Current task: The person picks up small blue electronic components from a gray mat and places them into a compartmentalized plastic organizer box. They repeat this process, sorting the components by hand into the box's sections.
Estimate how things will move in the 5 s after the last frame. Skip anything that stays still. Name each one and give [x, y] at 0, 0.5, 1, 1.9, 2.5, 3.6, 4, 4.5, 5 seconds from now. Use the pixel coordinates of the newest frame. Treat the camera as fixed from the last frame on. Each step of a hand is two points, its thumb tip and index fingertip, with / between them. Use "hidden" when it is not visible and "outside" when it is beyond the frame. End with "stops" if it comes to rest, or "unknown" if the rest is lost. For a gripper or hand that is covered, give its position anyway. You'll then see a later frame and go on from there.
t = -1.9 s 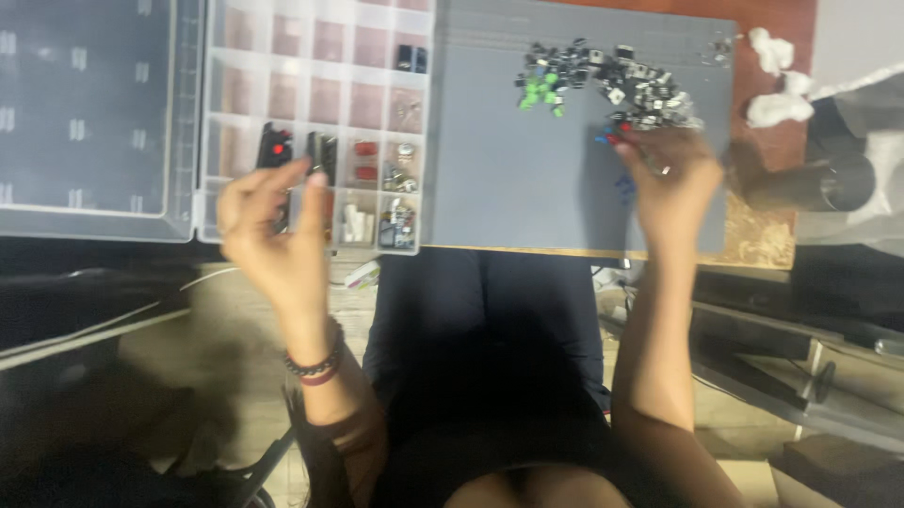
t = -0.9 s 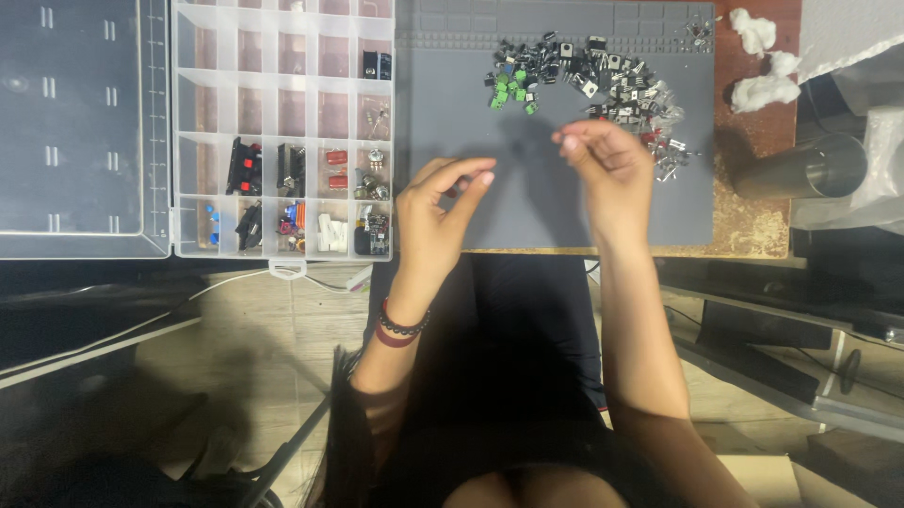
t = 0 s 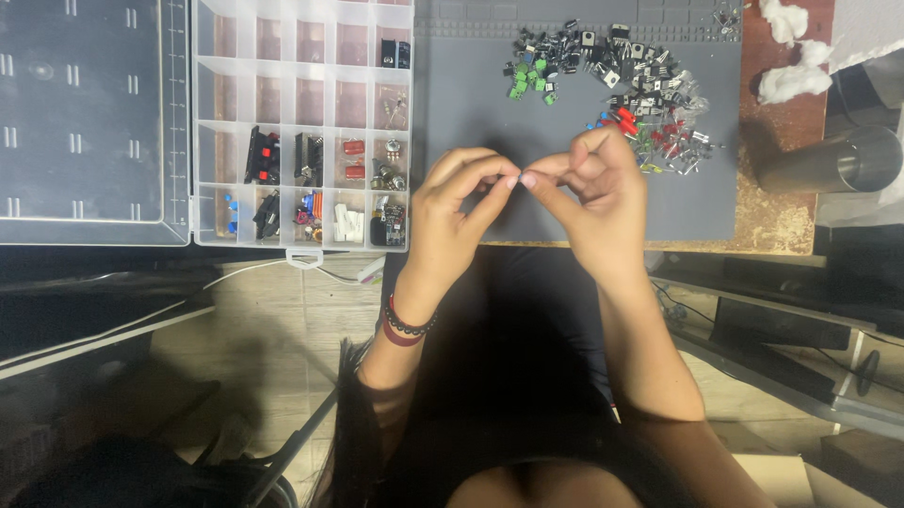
small blue disc component: [520, 178] [523, 186] [524, 188] [522, 181] [507, 181] [448, 192] hidden hidden hidden
left hand: [515, 176]/[518, 170] [515, 186]/[525, 176] [514, 190]/[524, 181] [515, 186]/[518, 177] [498, 184]/[507, 173] [430, 195]/[441, 186] [402, 232]/[410, 205] [288, 219]/[270, 209] [213, 214]/[211, 214]
right hand: [523, 174]/[567, 168] [520, 183]/[570, 174] [527, 183]/[577, 177] [523, 178]/[535, 167] [512, 182]/[511, 176] [443, 194]/[455, 172] [415, 215]/[415, 221] [417, 219]/[422, 220] [525, 169]/[535, 168]

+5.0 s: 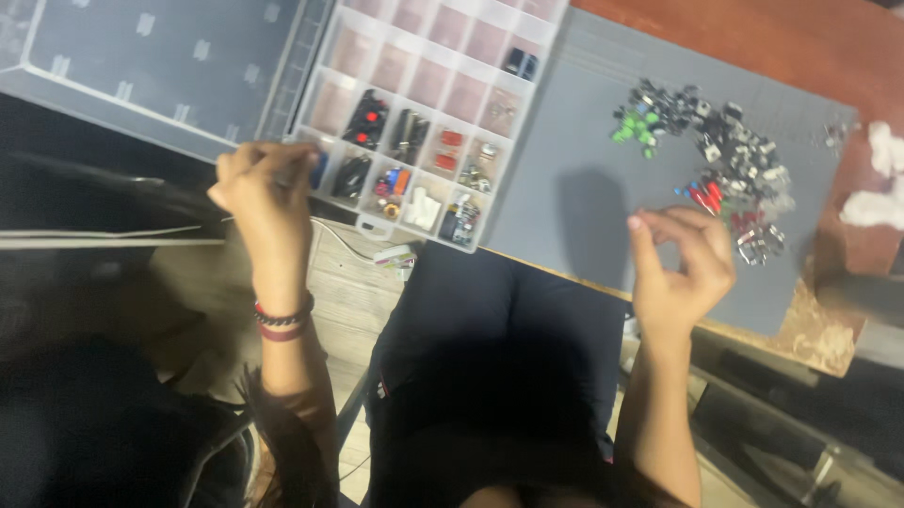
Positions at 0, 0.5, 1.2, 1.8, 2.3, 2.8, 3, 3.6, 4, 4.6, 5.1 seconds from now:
small blue disc component: [678, 190] [678, 190] [644, 190] [613, 190] [608, 187] [612, 200] [608, 202] [609, 207] [606, 209] [600, 218] [599, 216]
left hand: [315, 159]/[313, 158] [471, 131]/[473, 135] [622, 178]/[635, 169] [634, 192]/[643, 186] [629, 195]/[626, 183] [631, 205]/[631, 187] [633, 206]/[632, 185] [639, 216]/[649, 201] [639, 215]/[653, 206] [626, 228]/[633, 216] [628, 224]/[635, 214]
right hand: [632, 212]/[643, 215] [705, 198]/[714, 192] [662, 186]/[666, 182] [627, 195]/[643, 188] [639, 192]/[639, 188] [648, 199]/[645, 199] [643, 202]/[636, 202] [639, 209]/[631, 214] [634, 211]/[626, 220] [625, 220]/[620, 224] [621, 217]/[613, 223]

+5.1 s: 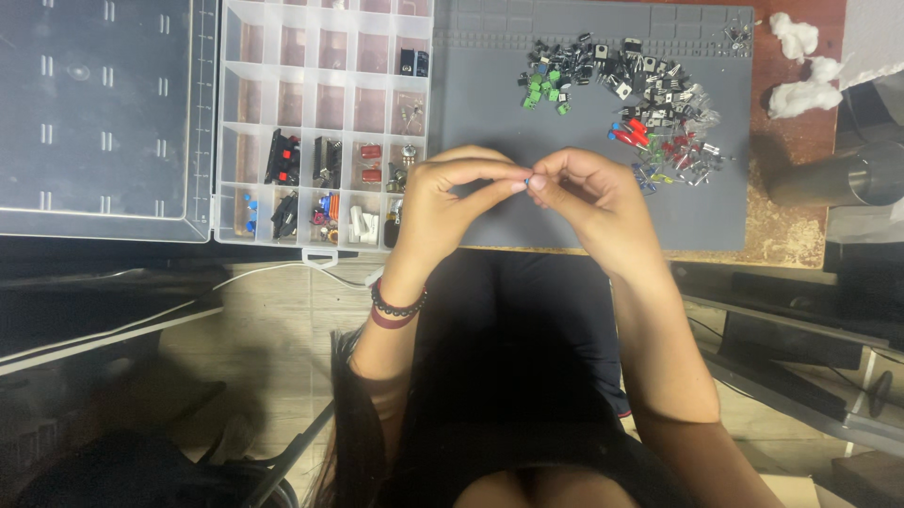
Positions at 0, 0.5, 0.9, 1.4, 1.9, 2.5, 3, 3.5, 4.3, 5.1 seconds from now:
small blue disc component: [528, 183] [528, 174] [527, 169] [522, 167] [518, 166] [504, 170] hidden hidden hidden hidden
left hand: [527, 184]/[530, 173] [522, 171]/[527, 161] [520, 167]/[528, 160] [513, 166]/[515, 163] [509, 165]/[517, 158] [494, 173]/[501, 160] [443, 184]/[453, 175] [357, 190]/[359, 184] [221, 204]/[221, 204] [445, 146]/[445, 147]
right hand: [528, 179]/[525, 187] [532, 172]/[525, 177] [531, 169]/[526, 172] [532, 164]/[529, 164] [526, 167]/[518, 173] [510, 168]/[508, 167] [461, 182]/[456, 176] [383, 188]/[389, 185] [494, 156]/[502, 159] [618, 139]/[619, 125]

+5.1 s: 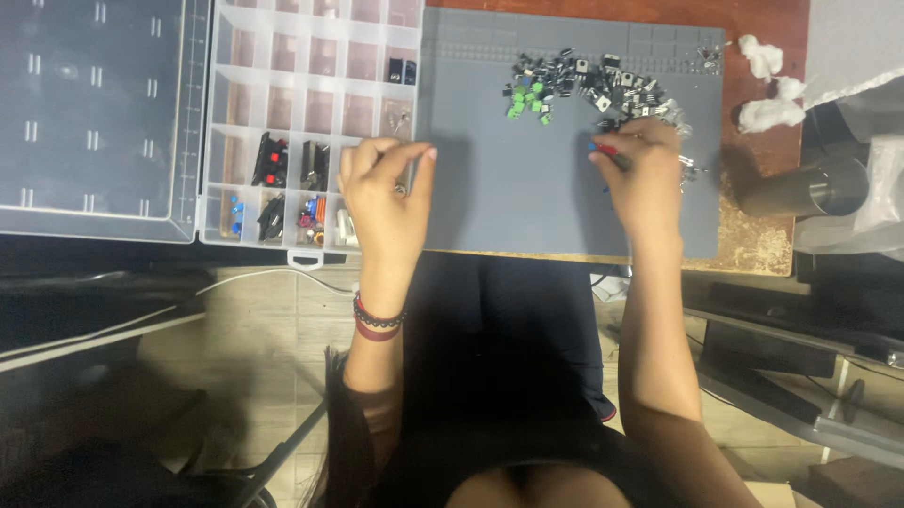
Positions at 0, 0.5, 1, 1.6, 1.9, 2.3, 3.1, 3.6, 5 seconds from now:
small blue disc component: [592, 147] [596, 143] [599, 140] [525, 170] [515, 169] [512, 172] [499, 178] [499, 184] [503, 202]
left hand: [428, 151]/[428, 152] [465, 161]/[463, 161] [493, 172]/[493, 172] [521, 175]/[524, 162] [509, 173]/[514, 159] [507, 176]/[512, 160] [494, 171]/[498, 164] [499, 185]/[504, 175] [495, 198]/[506, 190]
right hand: [596, 150]/[597, 136] [603, 136]/[600, 135] [618, 136]/[613, 136] [532, 169]/[527, 169] [520, 168]/[515, 172] [513, 172]/[504, 176] [504, 175]/[501, 164] [497, 185]/[500, 178] [489, 210]/[499, 186]

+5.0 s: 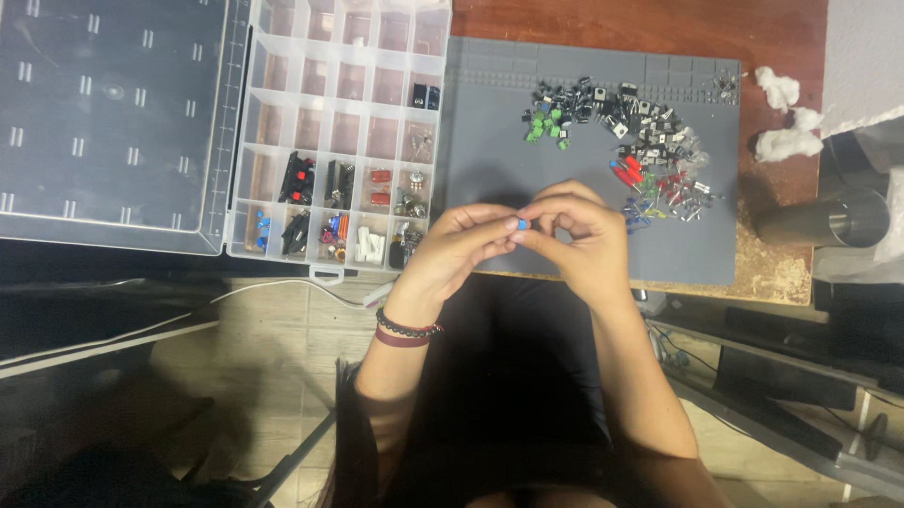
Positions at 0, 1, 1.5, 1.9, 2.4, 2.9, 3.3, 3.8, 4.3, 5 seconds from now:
small blue disc component: [523, 224] [508, 219] [508, 219] [511, 217] [514, 215] [511, 222] [511, 215] [510, 213] stops
left hand: [516, 221]/[526, 214] [504, 216]/[514, 209] [511, 219]/[523, 211] [515, 214]/[518, 203] [511, 212]/[519, 200] [510, 221]/[513, 215] [511, 213]/[515, 206] [506, 212]/[509, 203] stops
right hand: [511, 233]/[520, 210] [506, 222]/[511, 206] [505, 228]/[508, 206] [510, 220]/[516, 207] [506, 218]/[511, 201] [503, 228]/[504, 208] [509, 215]/[512, 205] [513, 211]/[514, 210] [504, 212]/[505, 209] [501, 214]/[506, 200]

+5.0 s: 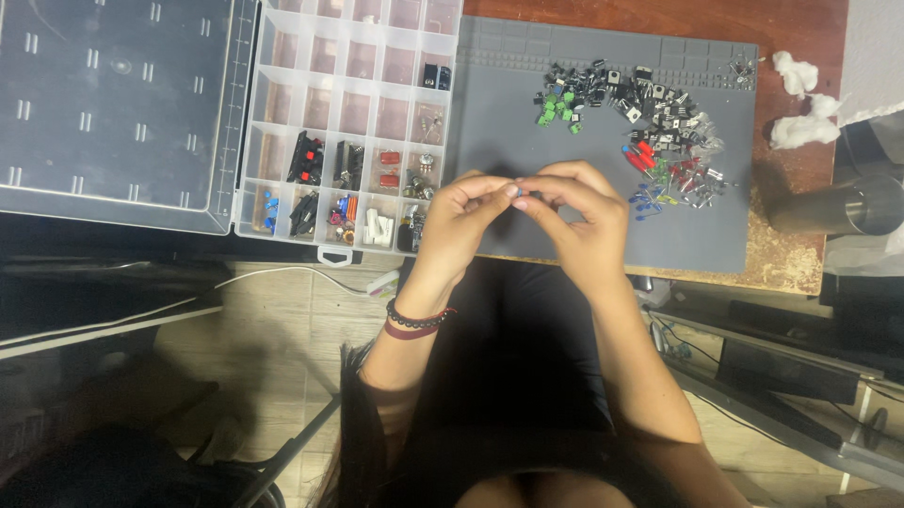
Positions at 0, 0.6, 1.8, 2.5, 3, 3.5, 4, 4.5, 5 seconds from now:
small blue disc component: [520, 190] hidden [527, 189] [513, 192] [479, 193] [421, 214] hidden hidden hidden
left hand: [517, 188]/[524, 183] [515, 192]/[518, 171] [520, 185]/[525, 179] [508, 188]/[515, 181] [475, 198]/[474, 183] [415, 224]/[407, 211] [244, 203]/[237, 205] [250, 207]/[246, 208] [279, 172]/[274, 167]
right hand: [515, 195]/[520, 181] [520, 187]/[521, 184] [535, 186]/[532, 178] [515, 194]/[521, 187] [485, 192]/[484, 192] [437, 212]/[432, 221] [511, 160]/[508, 158] [544, 157]/[542, 158] [634, 140]/[639, 130]

